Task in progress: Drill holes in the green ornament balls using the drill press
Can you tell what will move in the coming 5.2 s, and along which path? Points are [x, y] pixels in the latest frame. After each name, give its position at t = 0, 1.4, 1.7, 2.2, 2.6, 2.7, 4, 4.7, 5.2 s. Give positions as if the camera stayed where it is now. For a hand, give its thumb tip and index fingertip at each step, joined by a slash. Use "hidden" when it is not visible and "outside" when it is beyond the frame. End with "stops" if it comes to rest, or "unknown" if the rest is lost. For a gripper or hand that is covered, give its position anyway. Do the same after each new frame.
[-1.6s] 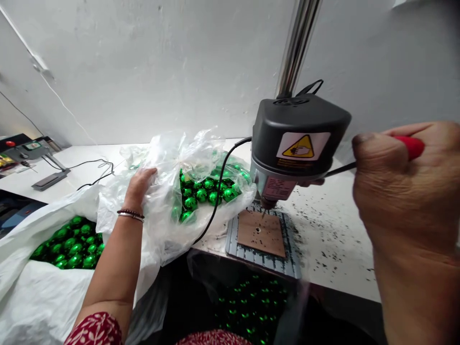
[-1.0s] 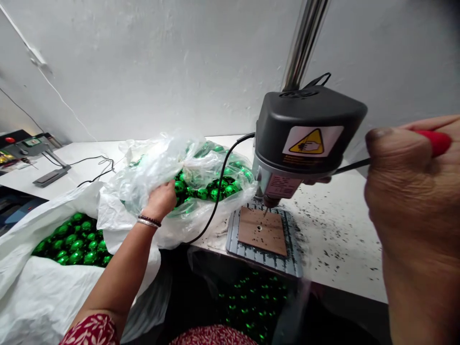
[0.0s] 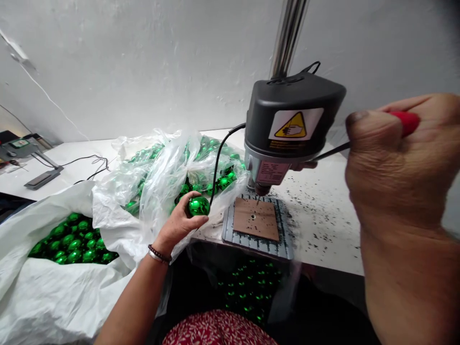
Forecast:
drill press lever with red knob: [402, 125] [403, 121] [406, 121] [403, 121] [403, 121] [405, 120] [389, 186] [369, 208] [349, 222]
shiny green ornament ball: [199, 207] [243, 209] [247, 210] [248, 205] [249, 206] [249, 206] [254, 212] stops
left hand: [205, 216]/[199, 195] [250, 217]/[244, 200] [251, 220]/[249, 199] [253, 208]/[250, 200] [254, 209]/[251, 202] unknown
right hand: [363, 105]/[357, 119] [384, 103]/[385, 122] [371, 107]/[388, 121] [357, 107]/[393, 120] [353, 106]/[395, 121] [353, 107]/[393, 122] [354, 174]/[361, 181] [343, 191]/[343, 198] [331, 202]/[334, 206]

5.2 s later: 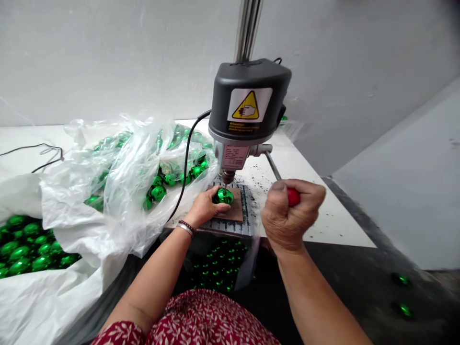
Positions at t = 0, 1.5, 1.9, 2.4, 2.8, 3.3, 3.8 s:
drill press lever with red knob: [290, 196] [323, 137] [322, 136] [321, 136] [323, 136] [321, 150] [309, 175]
shiny green ornament ball: hidden [162, 185] [199, 195] [214, 192] [220, 195] [222, 196] [223, 197]
left hand: [229, 207]/[225, 190] [168, 192]/[161, 181] [199, 192]/[198, 188] [219, 196]/[215, 187] [224, 202]/[220, 188] [228, 205]/[222, 187] [229, 206]/[225, 190]
right hand: [278, 181]/[281, 184] [296, 123]/[302, 132] [296, 123]/[304, 131] [299, 123]/[307, 131] [300, 123]/[312, 132] [300, 138]/[305, 144] [290, 162]/[295, 168]

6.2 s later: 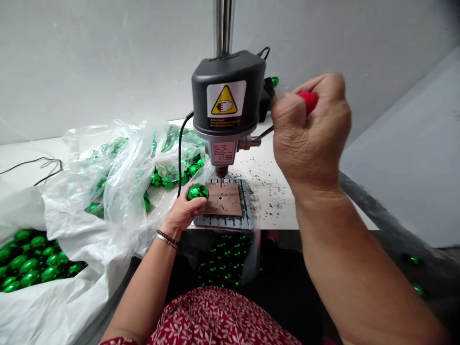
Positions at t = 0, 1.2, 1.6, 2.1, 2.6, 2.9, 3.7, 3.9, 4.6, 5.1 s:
drill press lever with red knob: [306, 103] [305, 102] [306, 104] [308, 108] [308, 115] [304, 140] [287, 178] [284, 183] [305, 105] [304, 108]
shiny green ornament ball: [198, 195] [214, 192] [216, 190] [222, 194] [221, 193] [222, 194] [222, 194] [221, 194] [217, 250] hidden
left hand: [205, 197]/[202, 185] [219, 192]/[217, 183] [223, 198]/[218, 182] [227, 201]/[222, 186] [225, 199]/[218, 185] [226, 200]/[219, 185] [227, 200]/[222, 186] [227, 200]/[222, 189] [211, 227]/[208, 206] [139, 174]/[130, 157]
right hand: [280, 92]/[289, 104] [288, 90]/[300, 102] [284, 92]/[298, 103] [285, 98]/[298, 105] [282, 106]/[294, 113] [281, 132]/[286, 136] [270, 165]/[274, 170] [266, 174]/[270, 177] [283, 105]/[282, 106] [275, 111]/[285, 112]

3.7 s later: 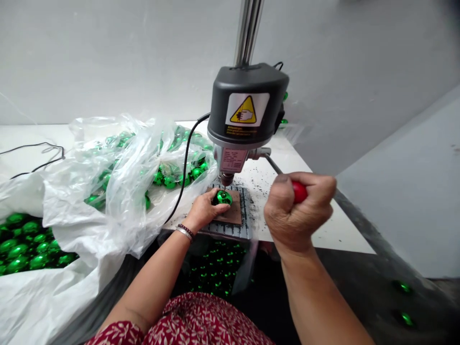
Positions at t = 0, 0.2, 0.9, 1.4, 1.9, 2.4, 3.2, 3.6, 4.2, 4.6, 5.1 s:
drill press lever with red knob: [297, 192] [292, 196] [321, 122] [320, 125] [318, 131] [316, 136] [318, 136] [319, 136] [317, 136] [315, 137] [314, 145]
shiny green ornament ball: [223, 199] [223, 199] [214, 256] hidden hidden hidden hidden hidden hidden hidden hidden
shiny green ornament ball: hidden hidden hidden hidden hidden [158, 185] [206, 203] [207, 197] [217, 196] [222, 196] [225, 198]
left hand: [228, 206]/[224, 192] [228, 206]/[224, 194] [210, 232]/[209, 210] [143, 170]/[136, 151] [154, 187]/[146, 175] [162, 191]/[158, 179] [208, 204]/[204, 190] [209, 199]/[205, 192] [219, 195]/[216, 189] [226, 198]/[220, 192] [230, 205]/[224, 192]
right hand: [281, 177]/[284, 183] [274, 185]/[278, 188] [299, 119]/[297, 120] [290, 124]/[300, 126] [291, 123]/[300, 127] [288, 129]/[301, 133] [295, 124]/[301, 131] [298, 123]/[300, 131] [294, 121]/[300, 131] [292, 123]/[300, 130] [294, 131]/[300, 138]

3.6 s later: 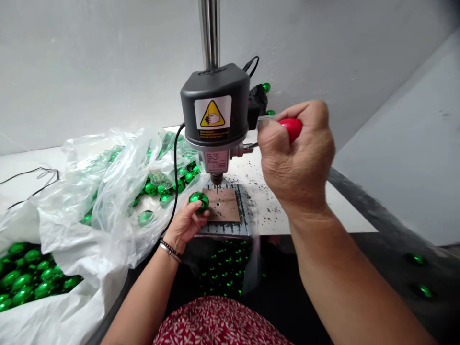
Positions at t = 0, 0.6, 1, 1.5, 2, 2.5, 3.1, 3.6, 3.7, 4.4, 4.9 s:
drill press lever with red knob: [289, 129] [288, 130] [286, 131] [286, 139] [287, 163] [279, 186] [291, 131] [293, 130] [293, 130] [290, 137] [292, 137]
shiny green ornament ball: [198, 202] [210, 199] [215, 199] [219, 200] [219, 200] [216, 200] [214, 202] [215, 285] [215, 285] hidden hidden
left hand: [203, 203]/[200, 196] [214, 197]/[210, 191] [221, 199]/[215, 193] [226, 205]/[220, 193] [226, 205]/[219, 193] [226, 205]/[221, 196] [224, 209]/[220, 198] [187, 218]/[188, 205] [176, 211]/[179, 202] [156, 217]/[152, 204] [163, 219]/[161, 206]
right hand: [266, 120]/[272, 126] [263, 118]/[272, 126] [263, 121]/[272, 125] [264, 128]/[273, 133] [267, 156]/[270, 159] [262, 174]/[267, 177] [270, 126]/[273, 136] [266, 120]/[272, 129] [266, 121]/[272, 129] [265, 125]/[270, 129] [263, 128]/[271, 132]

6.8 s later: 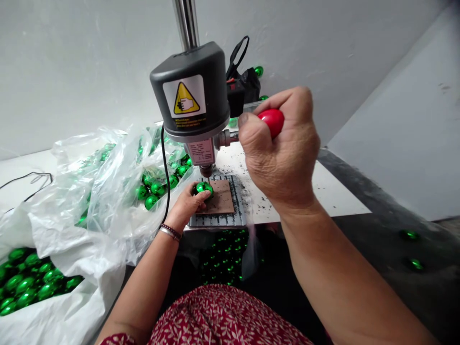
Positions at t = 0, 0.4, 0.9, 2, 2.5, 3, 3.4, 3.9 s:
drill press lever with red knob: [270, 123] [271, 123] [273, 140] [273, 110] [277, 112] [275, 118] [275, 122] [274, 124]
shiny green ornament ball: [202, 193] [210, 191] [213, 192] [209, 196] hidden hidden hidden hidden
right hand: [247, 111]/[255, 120] [246, 112]/[255, 119] [249, 132]/[258, 137] [246, 102]/[257, 112] [246, 110]/[254, 112] [248, 114]/[259, 119] [246, 120]/[257, 121] [245, 122]/[256, 122]

